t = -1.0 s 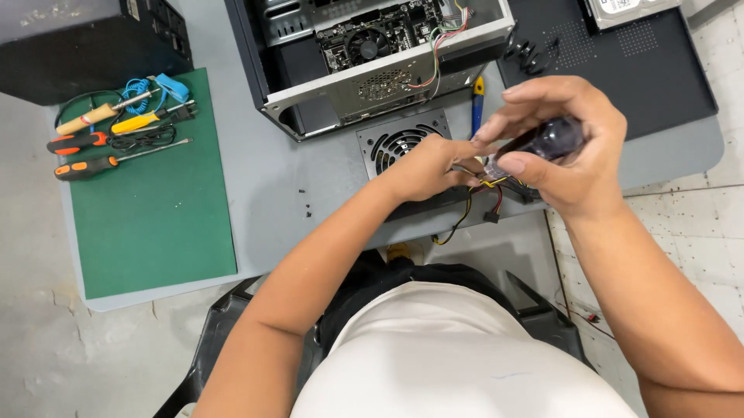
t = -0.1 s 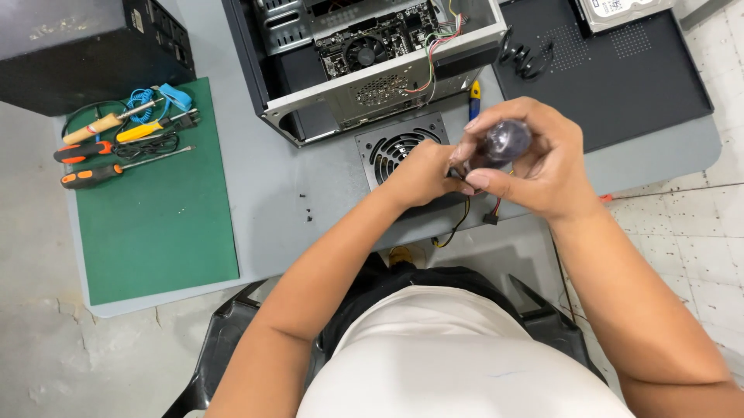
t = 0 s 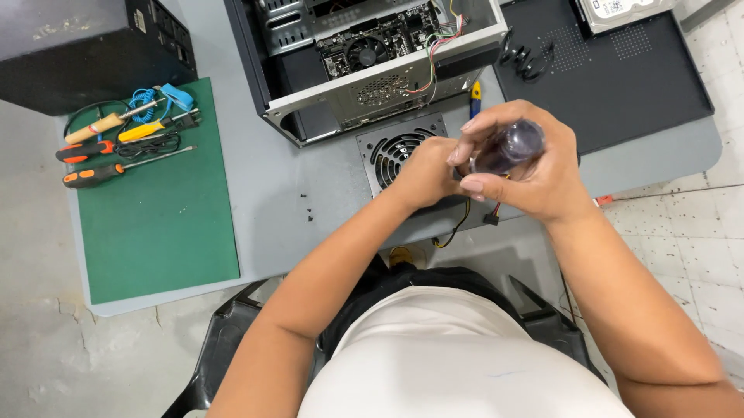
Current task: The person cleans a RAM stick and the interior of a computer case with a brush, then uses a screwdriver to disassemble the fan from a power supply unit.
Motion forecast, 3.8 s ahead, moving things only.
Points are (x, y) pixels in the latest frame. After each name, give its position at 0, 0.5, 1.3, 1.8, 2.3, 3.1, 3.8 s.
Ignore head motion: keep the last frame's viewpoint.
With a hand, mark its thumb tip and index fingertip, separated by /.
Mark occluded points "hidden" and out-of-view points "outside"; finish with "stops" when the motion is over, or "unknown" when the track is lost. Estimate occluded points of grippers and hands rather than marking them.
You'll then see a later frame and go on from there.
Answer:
black-handled screwdriver with clear collar: (498, 153) (522, 161) (566, 168) (572, 168) (555, 154) (506, 164) (506, 170)
left hand: (477, 193)/(464, 176) (453, 189)/(462, 171) (450, 186)/(447, 181) (401, 167)/(398, 174) (321, 190)/(319, 184) (481, 192)/(476, 187) (485, 198)/(480, 178)
right hand: (462, 179)/(474, 129) (513, 124)/(516, 127) (579, 119)/(583, 134) (597, 118)/(601, 131) (585, 93)/(592, 106) (497, 177)/(545, 147) (476, 188)/(524, 143)

